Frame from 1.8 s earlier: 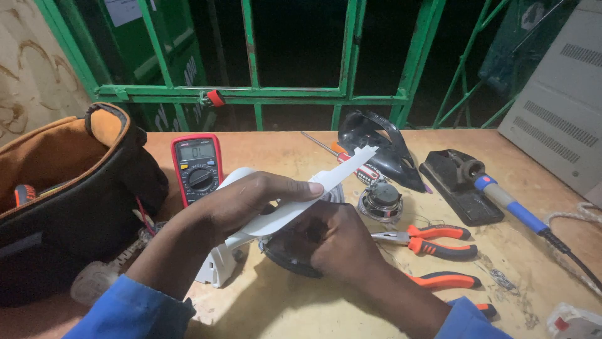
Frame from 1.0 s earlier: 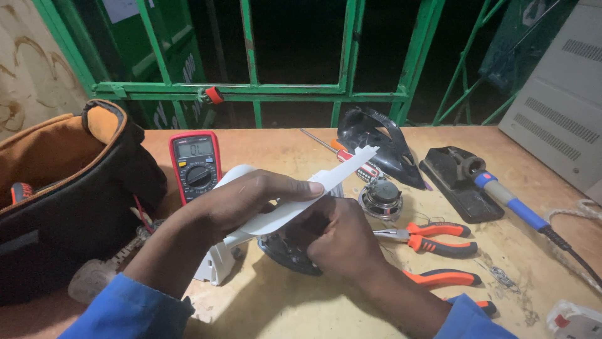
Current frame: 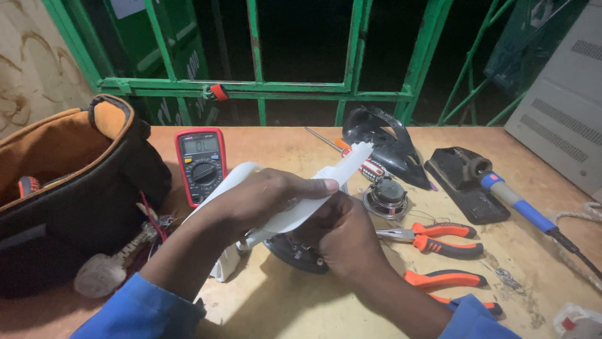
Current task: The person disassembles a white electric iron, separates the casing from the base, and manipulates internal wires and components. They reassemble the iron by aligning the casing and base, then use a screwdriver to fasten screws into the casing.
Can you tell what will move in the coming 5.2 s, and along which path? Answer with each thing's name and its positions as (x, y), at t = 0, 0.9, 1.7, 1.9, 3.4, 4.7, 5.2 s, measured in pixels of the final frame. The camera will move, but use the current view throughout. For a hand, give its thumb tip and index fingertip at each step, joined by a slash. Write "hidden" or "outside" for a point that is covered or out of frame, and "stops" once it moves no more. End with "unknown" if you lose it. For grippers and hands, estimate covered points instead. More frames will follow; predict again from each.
white plastic iron casing: (313, 197) (322, 204) (322, 206) (320, 206) (316, 221) stops
dark metal iron base (soleplate): (298, 247) (320, 253) (325, 255) (327, 255) hidden hidden hidden
left hand: (333, 189)/(322, 209) (336, 201)/(297, 179) (270, 232)/(273, 239) (271, 223)/(282, 229) (267, 213)/(272, 222) (276, 250)/(289, 247) (277, 236)/(279, 249)
right hand: (315, 244)/(301, 232) (349, 188)/(340, 189) (357, 195)/(348, 169) (356, 194)/(344, 170) (345, 206)/(331, 193) (346, 208)/(335, 201) (344, 209)/(335, 203)

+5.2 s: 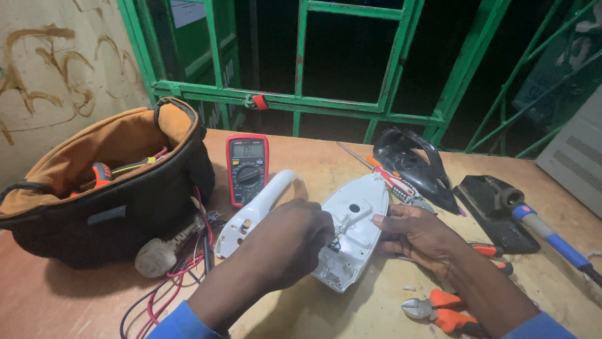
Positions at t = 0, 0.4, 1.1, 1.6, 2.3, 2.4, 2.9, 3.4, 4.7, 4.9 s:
left hand: (313, 237)/(314, 249) (358, 248)/(329, 208) (361, 273)/(327, 224) (360, 263)/(328, 227) (355, 275)/(328, 226) (364, 276)/(332, 226) (385, 262)/(325, 224) (317, 201)/(315, 238) (313, 253)/(301, 217) (308, 249)/(302, 222)
right hand: (374, 220)/(364, 214) (372, 221)/(363, 218) (377, 215)/(379, 226) (376, 214)/(375, 219) (375, 218)/(370, 217) (378, 219)/(371, 213) (379, 218)/(376, 216) (364, 291)/(353, 227) (382, 266)/(364, 220) (382, 272)/(363, 219)

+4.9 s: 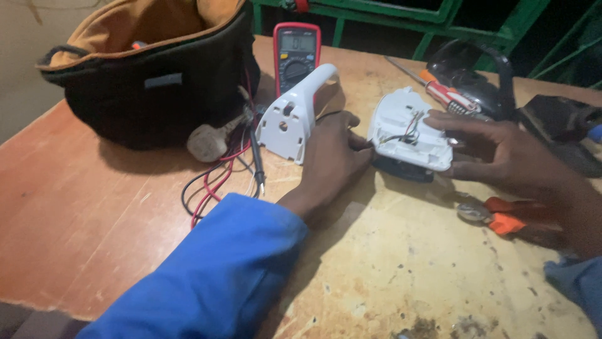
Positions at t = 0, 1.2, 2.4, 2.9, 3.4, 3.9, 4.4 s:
white plastic iron casing: (408, 130) (410, 137) (423, 136) (421, 137) (419, 136) stops
left hand: (366, 150)/(359, 125) (357, 151)/(360, 137) (367, 158)/(375, 139) (363, 156)/(370, 136) (362, 158)/(369, 138) (365, 159)/(368, 140) (364, 153)/(363, 140)
right hand: (445, 176)/(429, 123) (451, 175)/(432, 134) (465, 177)/(445, 157) (461, 176)/(455, 160) (455, 178)/(452, 164) (451, 177)/(445, 163) (449, 194)/(444, 147)

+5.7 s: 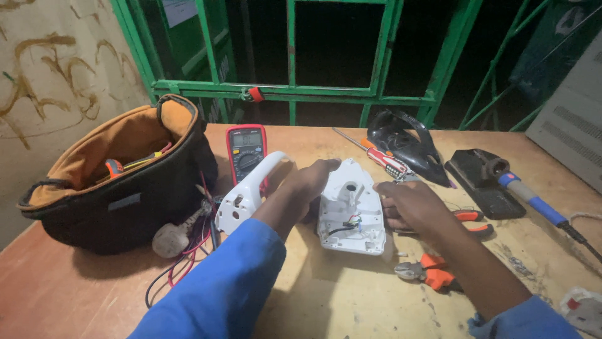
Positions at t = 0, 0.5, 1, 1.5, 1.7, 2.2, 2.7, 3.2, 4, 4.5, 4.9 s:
white plastic iron casing: (351, 207) (351, 209) (363, 207) (367, 198) (361, 187) (355, 158) (355, 147) (352, 150) (353, 152) (364, 138) (366, 136)
dark metal iron base (soleplate): hidden hidden (328, 220) (362, 221) (358, 210) (360, 178) (355, 167) (353, 168) (357, 170) (358, 159) (360, 159)
left hand: (343, 161)/(321, 182) (349, 169)/(327, 183) (355, 181)/(336, 191) (356, 174)/(350, 188) (339, 160)/(350, 169) (308, 135)/(333, 134) (302, 131)/(328, 127) (296, 134)/(332, 130) (302, 130)/(331, 128) (300, 122)/(341, 117) (297, 116)/(343, 111)
right hand: (369, 186)/(375, 197) (368, 198)/(377, 207) (374, 201)/(375, 202) (354, 160)/(361, 178) (321, 166)/(339, 177) (331, 151)/(341, 157) (339, 135)/(341, 162) (331, 138)/(335, 167) (322, 147)/(329, 164) (343, 73)/(351, 121) unknown

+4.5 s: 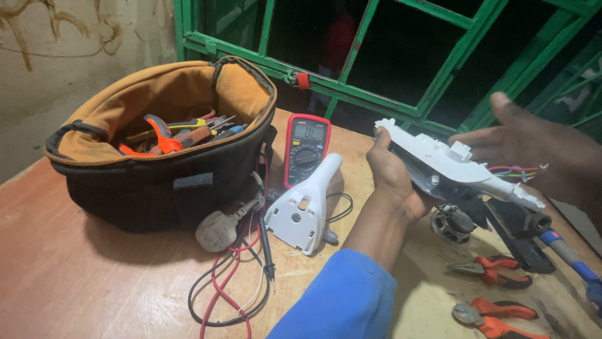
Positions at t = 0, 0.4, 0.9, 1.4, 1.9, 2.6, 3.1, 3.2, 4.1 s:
white plastic iron casing: (451, 165) (459, 164) (445, 166) (435, 166) (426, 170) (435, 171) (442, 171) (440, 171) (462, 156)
dark metal iron base (soleplate): (438, 185) (443, 185) (427, 184) (418, 188) (409, 189) (411, 190) (416, 190) (414, 190) (432, 180)
left hand: (377, 128)/(432, 136) (392, 123)/(428, 128) (378, 135)/(420, 140) (372, 142)/(411, 144) (369, 147)/(399, 155) (383, 148)/(410, 152) (396, 147)/(414, 149) (394, 149)/(416, 152) (435, 147)/(432, 146)

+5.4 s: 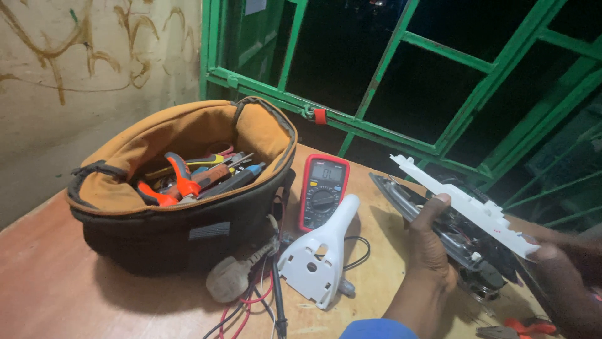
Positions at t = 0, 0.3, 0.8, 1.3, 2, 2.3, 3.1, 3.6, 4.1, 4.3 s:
white plastic iron casing: (473, 210) (482, 226) (462, 231) stops
dark metal iron base (soleplate): (450, 233) (453, 243) (438, 241) (441, 245) stops
left hand: (448, 199)/(447, 207) (452, 209)/(454, 203) (444, 213)/(442, 213) (447, 217)/(446, 215) (450, 220)/(448, 216) (447, 220)/(444, 221) (445, 221)/(445, 216) (449, 222)/(447, 217) (447, 220)/(447, 215) (445, 220)/(445, 223)
right hand: (533, 248)/(498, 239) (397, 169)/(394, 157) (390, 184)/(389, 181) (399, 195)/(394, 190) (403, 194)/(397, 190) stops

